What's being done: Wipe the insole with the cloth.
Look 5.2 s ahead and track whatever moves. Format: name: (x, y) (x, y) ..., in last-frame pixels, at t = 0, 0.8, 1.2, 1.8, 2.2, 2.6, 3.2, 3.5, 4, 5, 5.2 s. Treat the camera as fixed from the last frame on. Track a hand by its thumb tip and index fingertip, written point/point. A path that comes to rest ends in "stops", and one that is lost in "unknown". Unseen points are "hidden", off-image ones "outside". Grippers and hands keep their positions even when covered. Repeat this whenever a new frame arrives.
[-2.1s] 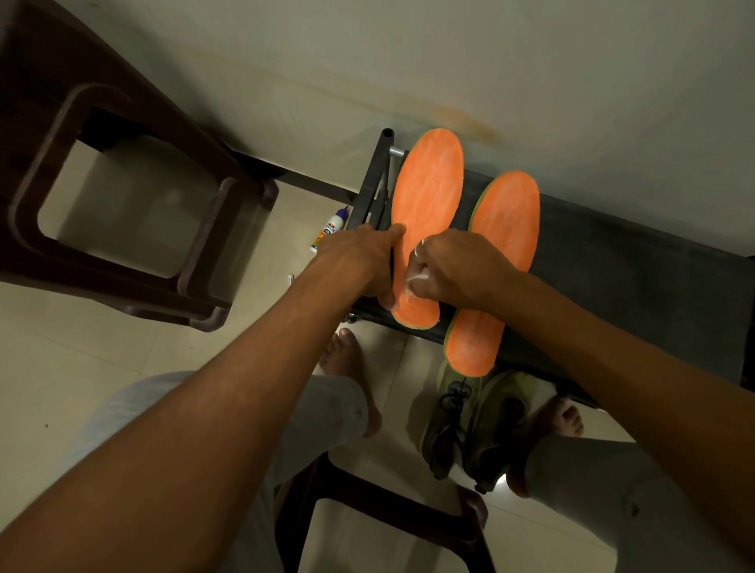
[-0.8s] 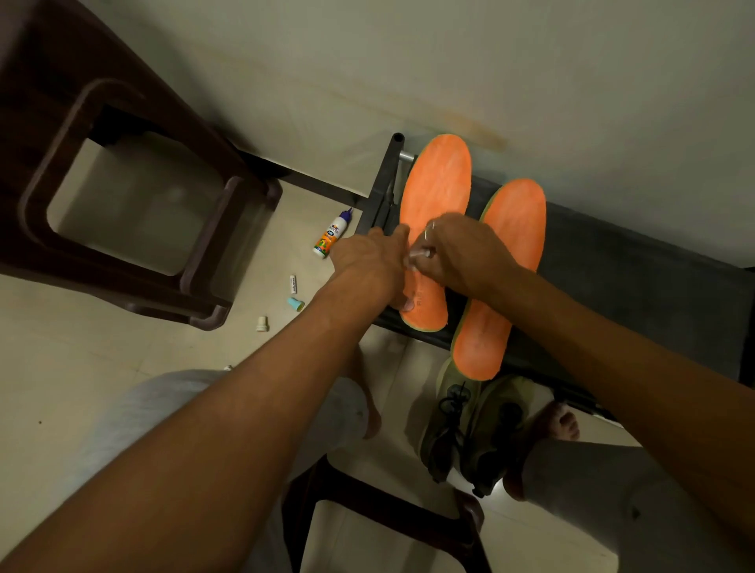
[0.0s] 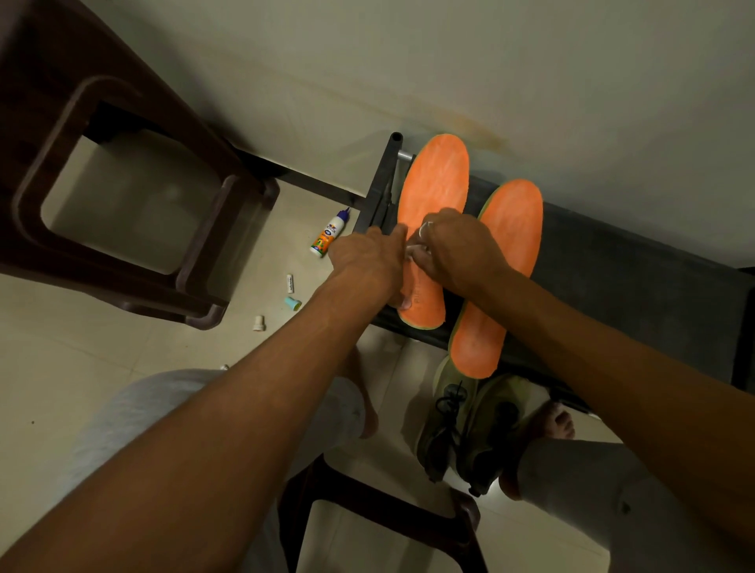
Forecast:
small white cloth: (414, 248) (413, 288) (417, 279) (419, 280) (422, 222) (430, 229) (431, 257) (430, 247) (428, 250) (417, 237) (425, 207)
left hand: (406, 308)/(400, 225) (407, 307)/(400, 224) (406, 309)/(399, 224) (406, 308)/(399, 224) (408, 307)/(399, 223) (422, 311)/(433, 259) (418, 322)/(431, 260) stops
right hand: (412, 250)/(421, 255) (417, 280)/(431, 288) (418, 281)/(434, 291) (420, 272)/(435, 280) (428, 220)/(436, 225) (433, 233)/(432, 230) (430, 254)/(429, 251) (431, 246)/(432, 244) (435, 245)/(439, 246) (422, 233)/(422, 234) (429, 212)/(434, 212)

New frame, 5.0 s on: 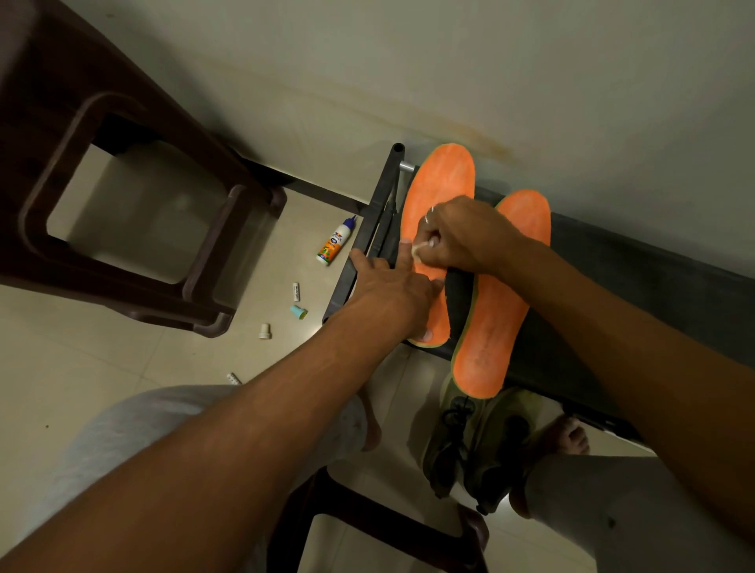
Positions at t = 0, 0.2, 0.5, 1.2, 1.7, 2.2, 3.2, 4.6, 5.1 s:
small white cloth: (419, 248) (427, 218) (437, 224) (430, 227) (415, 245) (414, 225) (415, 224) (419, 250) (424, 243)
right hand: (423, 245)/(423, 245) (431, 223)/(436, 223) (441, 225)/(445, 226) (432, 231)/(433, 230) (418, 243)/(418, 243) (421, 221)/(422, 221) (419, 213)/(422, 211) (418, 250)/(419, 246) (425, 241)/(427, 237)

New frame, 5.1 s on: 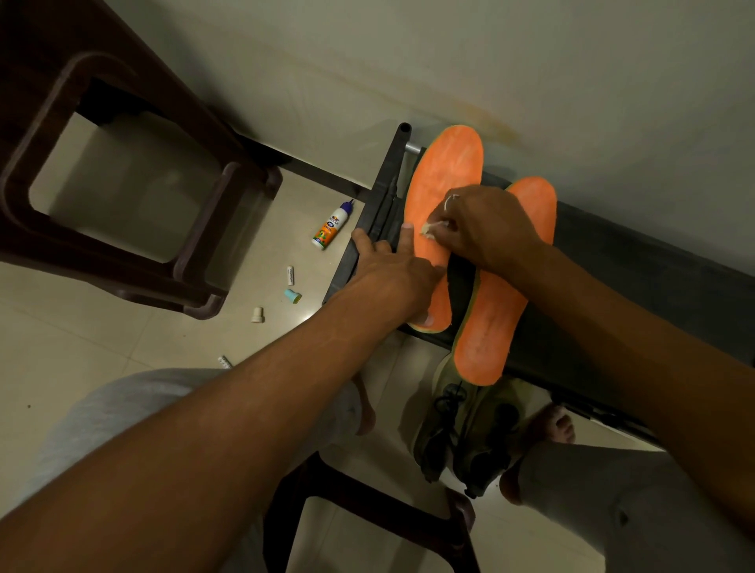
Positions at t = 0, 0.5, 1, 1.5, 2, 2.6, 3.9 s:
small white cloth: (428, 229) (422, 255) (435, 227) (431, 229) (421, 263) (422, 237) (437, 249)
left hand: (423, 319)/(439, 259) (426, 320)/(441, 258) (424, 319)/(438, 262) (422, 291)/(419, 214) (414, 297)/(417, 210) stops
right hand: (429, 226)/(431, 223) (428, 257)/(423, 256) (436, 228)/(437, 219) (433, 225)/(431, 225) (421, 261)/(422, 258) (423, 235)/(425, 235) (434, 253)/(435, 250)

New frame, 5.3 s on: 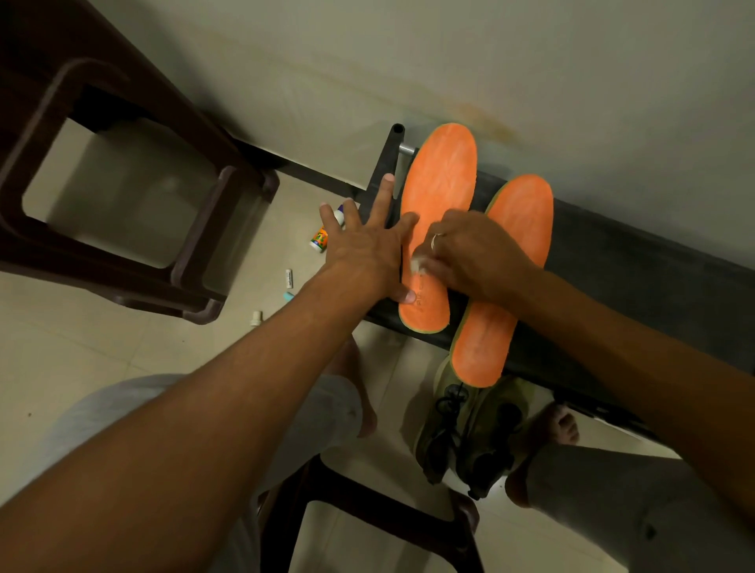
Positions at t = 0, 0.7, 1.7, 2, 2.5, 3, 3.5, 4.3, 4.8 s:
small white cloth: (416, 266) (427, 271) (413, 300) (413, 302) (428, 315) (428, 283) (413, 302) (429, 230) (420, 206)
left hand: (409, 298)/(413, 207) (409, 301)/(414, 209) (409, 319)/(412, 212) (409, 319)/(412, 212) (408, 320)/(410, 212) (409, 319)/(410, 212) (409, 321)/(410, 211) (458, 326)/(463, 278) (447, 344)/(444, 300)
right hand: (424, 254)/(431, 250) (431, 264)/(428, 262) (414, 292)/(409, 290) (416, 286)/(413, 286) (431, 303)/(432, 302) (427, 288)/(430, 287) (414, 295)/(413, 298) (436, 225)/(432, 218) (424, 216)/(429, 215)

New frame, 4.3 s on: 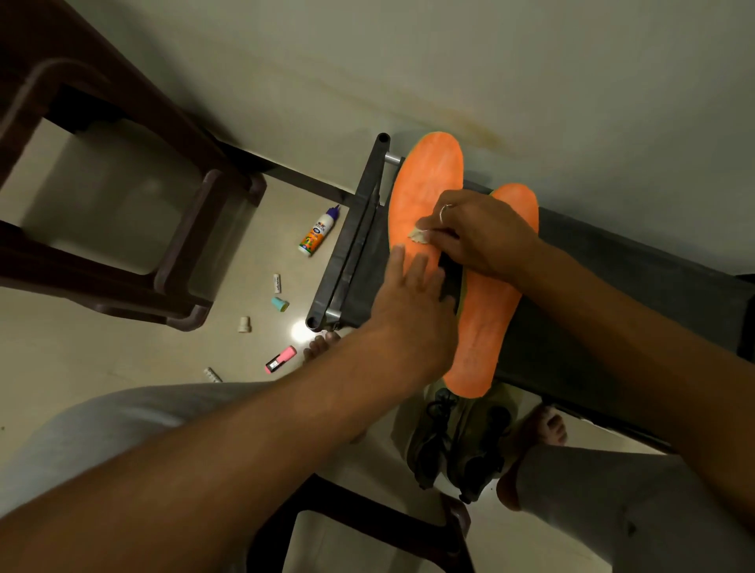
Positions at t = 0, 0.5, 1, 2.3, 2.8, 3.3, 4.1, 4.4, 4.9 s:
small white cloth: (419, 236) (410, 212) (395, 251) (396, 228) (419, 246) (423, 235) (414, 215) (412, 205) (396, 243)
orange insole: (419, 234) (418, 237) (418, 237) (417, 239) (419, 240) (414, 270) stops
left hand: (449, 332)/(453, 285) (439, 351)/(434, 306) (439, 352)/(434, 307) (427, 333)/(430, 306) (431, 320)/(432, 311) (416, 287)/(413, 273) (392, 304)/(390, 265) (391, 306)/(395, 259) (389, 311)/(394, 261)
right hand: (427, 231)/(422, 224) (414, 222)/(419, 222) (400, 255)/(413, 254) (402, 226)/(414, 227) (419, 240)/(426, 238) (425, 233)/(425, 228) (411, 222)/(423, 233) (423, 205)/(437, 222) (405, 237)/(423, 251)

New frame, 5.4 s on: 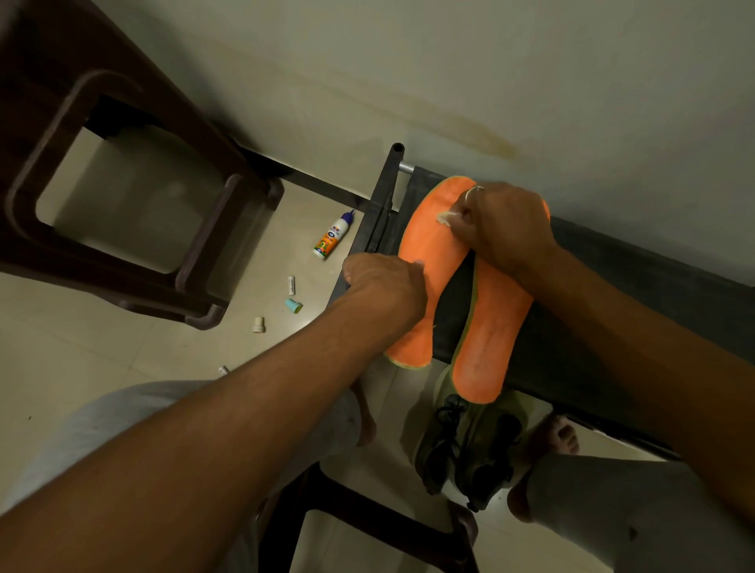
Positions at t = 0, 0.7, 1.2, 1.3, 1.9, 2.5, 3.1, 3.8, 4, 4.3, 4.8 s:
small white cloth: (445, 219) (440, 199) (434, 207) (448, 186) (450, 206) (439, 249) (431, 244) (424, 251) (440, 223) (446, 225) (449, 248)
right hand: (453, 216)/(467, 220) (445, 204)/(462, 211) (443, 205)/(455, 208) (458, 186)/(469, 192) (461, 203)/(479, 208) (446, 238)/(464, 242) (439, 241)/(451, 244) (428, 253)/(439, 254) (444, 223)/(457, 226) (446, 234)/(459, 238) (450, 247)/(467, 250)

